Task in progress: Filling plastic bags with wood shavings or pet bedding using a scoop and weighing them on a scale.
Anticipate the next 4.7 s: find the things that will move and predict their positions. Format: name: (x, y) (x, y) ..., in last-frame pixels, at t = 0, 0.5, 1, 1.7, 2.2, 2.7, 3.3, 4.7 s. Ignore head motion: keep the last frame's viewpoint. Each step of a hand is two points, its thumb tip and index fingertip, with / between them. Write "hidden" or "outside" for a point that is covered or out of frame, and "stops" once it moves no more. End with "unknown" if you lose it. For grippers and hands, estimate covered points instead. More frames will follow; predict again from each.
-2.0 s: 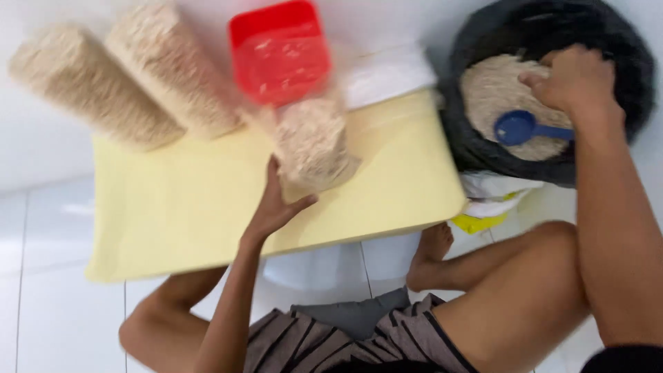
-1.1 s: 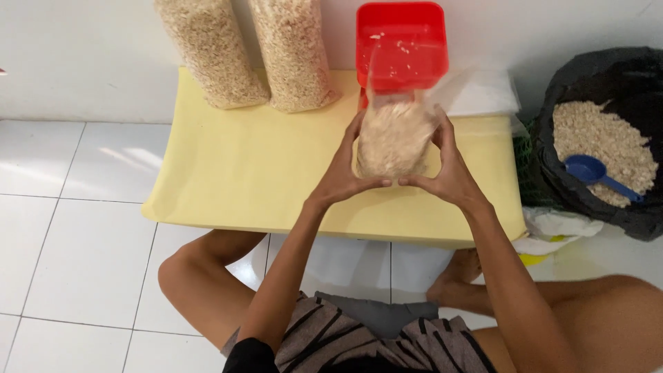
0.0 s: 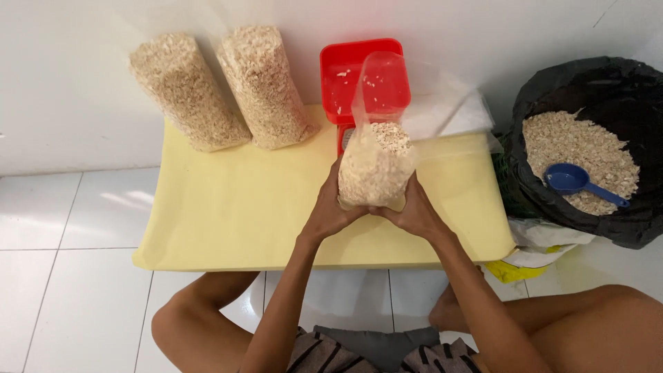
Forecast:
blue plastic scoop: (576, 181) (576, 181) (576, 181) (576, 181) (576, 181) (566, 179) (580, 161) (564, 135)
left hand: (379, 211)/(349, 148) (376, 209)/(345, 151) (378, 211)/(341, 148) (378, 205)/(339, 144) (372, 217)/(359, 228) (490, 233)/(498, 207) (543, 216)/(563, 162) (524, 211)/(557, 156)
right hand: (368, 213)/(394, 156) (363, 212)/(389, 157) (366, 211)/(404, 146) (364, 206)/(407, 141) (524, 122)/(544, 99) (567, 201)/(586, 194) (595, 173)/(588, 167) (618, 119)/(600, 126)

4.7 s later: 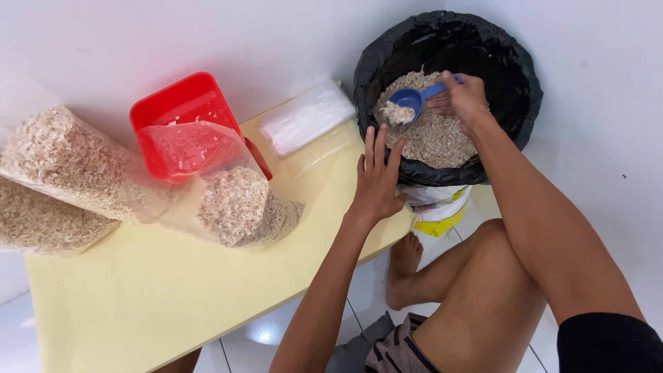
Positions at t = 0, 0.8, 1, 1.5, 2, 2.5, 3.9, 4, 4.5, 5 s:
blue plastic scoop: (412, 103) (432, 88) (428, 70) (245, 68) (109, 219) (97, 202) (421, 116) (428, 109) (431, 109) (392, 62)
left hand: (404, 191)/(402, 134) (400, 195)/(400, 138) (402, 191)/(393, 137) (160, 259)/(134, 235) (136, 222)/(133, 212) (111, 222)/(113, 213) (412, 203)/(397, 144) (411, 205)/(396, 145) (410, 209)/(399, 145) (250, 273)/(252, 243)
right hand: (448, 72)/(439, 81) (476, 59)/(459, 71) (481, 43)/(460, 54) (331, 43)/(310, 35) (185, 176)/(178, 171) (189, 156)/(171, 152) (440, 83)/(438, 97) (452, 77)/(447, 90) (461, 74)/(453, 88) (446, 27)/(428, 35)

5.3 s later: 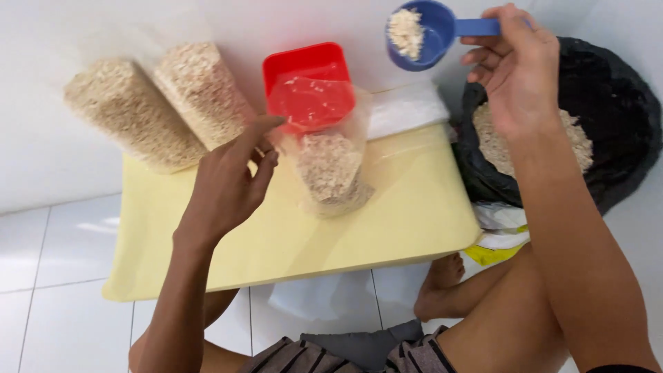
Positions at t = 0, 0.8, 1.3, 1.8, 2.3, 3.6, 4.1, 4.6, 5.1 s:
blue plastic scoop: (435, 33) (327, 132) (378, 68) (532, 121) (495, 138) (530, 133) (512, 58) (350, 89) (332, 119)
left hand: (273, 161)/(279, 122) (258, 141)/(269, 139) (268, 148)/(271, 114) (482, 213)/(490, 171) (498, 193)/(482, 142) (471, 200)/(477, 147) (392, 246)/(403, 217) (288, 196)/(273, 141) (282, 177)/(267, 122)
right hand: (513, 17)/(491, 19) (355, 114)/(352, 110) (444, 65)/(439, 58) (559, 107)/(555, 106) (505, 120)/(503, 134) (583, 103)/(560, 118) (592, 49)/(566, 52) (407, 59)/(396, 59) (360, 127)/(353, 118)

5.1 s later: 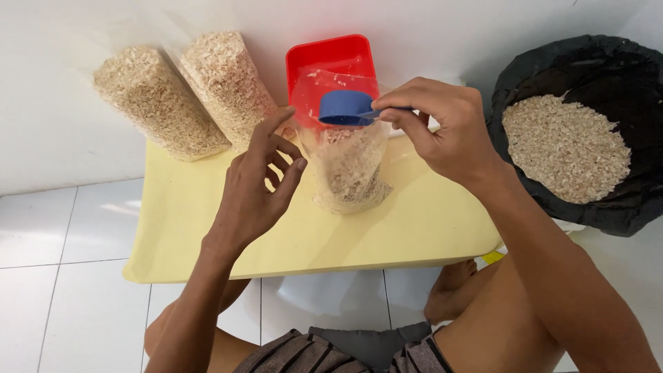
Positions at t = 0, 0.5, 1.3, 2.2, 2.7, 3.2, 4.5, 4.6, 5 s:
blue plastic scoop: (354, 109) (569, 27) (538, 133) (563, 123) (587, 81) (455, 13) (341, 125) (343, 130) (534, 16)
left hand: (300, 167)/(288, 110) (415, 230)/(417, 199) (506, 239)/(529, 180) (502, 240)/(527, 182) (457, 251)/(462, 202) (314, 189)/(303, 131) (309, 160)/(311, 155) (308, 160)/(309, 156) (321, 167)/(312, 132)
right hand: (384, 118)/(377, 108) outside (557, 131)/(555, 131) (629, 102)/(604, 112) outside/(638, 75) (553, 8)/(518, 9) (362, 110)/(357, 119) (367, 106)/(360, 111) (644, 1)/(619, 9)

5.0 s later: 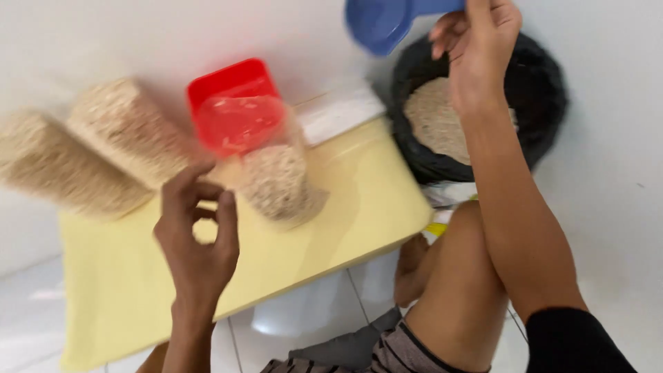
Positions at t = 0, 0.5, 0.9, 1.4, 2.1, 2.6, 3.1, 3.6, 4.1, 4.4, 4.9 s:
blue plastic scoop: (392, 17) (477, 111) (452, 112) (451, 116) (461, 119) (462, 108) (467, 65) (342, 18) (242, 132) (236, 158) (237, 165)
left hand: (234, 199)/(213, 168) (421, 198)/(424, 163) (429, 198)/(456, 152) (430, 203)/(455, 152) (431, 203)/(455, 151) (428, 201)/(454, 152) (408, 211)/(413, 167) (161, 193)/(131, 160) (176, 169)/(180, 165) (166, 169)/(172, 170) (162, 166)/(167, 168)
right hand: outside (484, 84)/(480, 90) (464, 111)/(463, 110) (462, 114)/(453, 111) (476, 85)/(470, 92) (489, 77)/(482, 85) (514, 47)/(502, 52) outside (255, 89)/(251, 85) (244, 124)/(239, 121) (237, 138)/(240, 138)

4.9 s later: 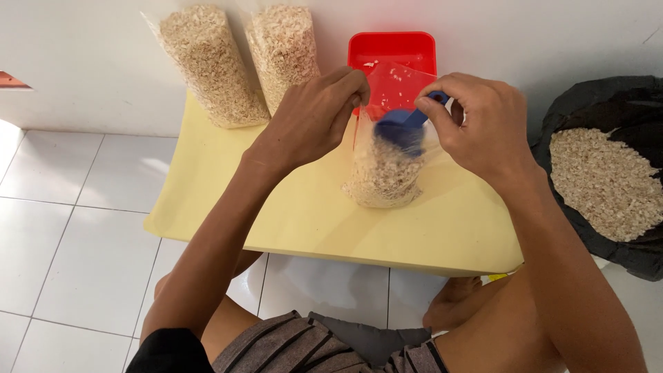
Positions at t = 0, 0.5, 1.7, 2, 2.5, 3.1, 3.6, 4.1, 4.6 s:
partly filled clear bag of shavings: (385, 163) (384, 162) (402, 154) stops
blue plastic scoop: (407, 127) (402, 128) outside (571, 167) (592, 161) (569, 157) (577, 171) (653, 118) (539, 25)
left hand: (349, 98)/(354, 102) (349, 97)/(355, 100) (469, 195)/(489, 181) (518, 254)/(555, 207) (510, 263)/(565, 216) (512, 262)/(565, 214) (513, 261)/(563, 213) (537, 242)/(573, 195) (352, 119)/(370, 88)
right hand: (424, 103)/(426, 104) (426, 105)/(426, 102) outside (619, 152)/(614, 151) (612, 164)/(608, 163) (629, 151)/(614, 158) (645, 167)/(633, 174) outside (643, 28)/(601, 23)

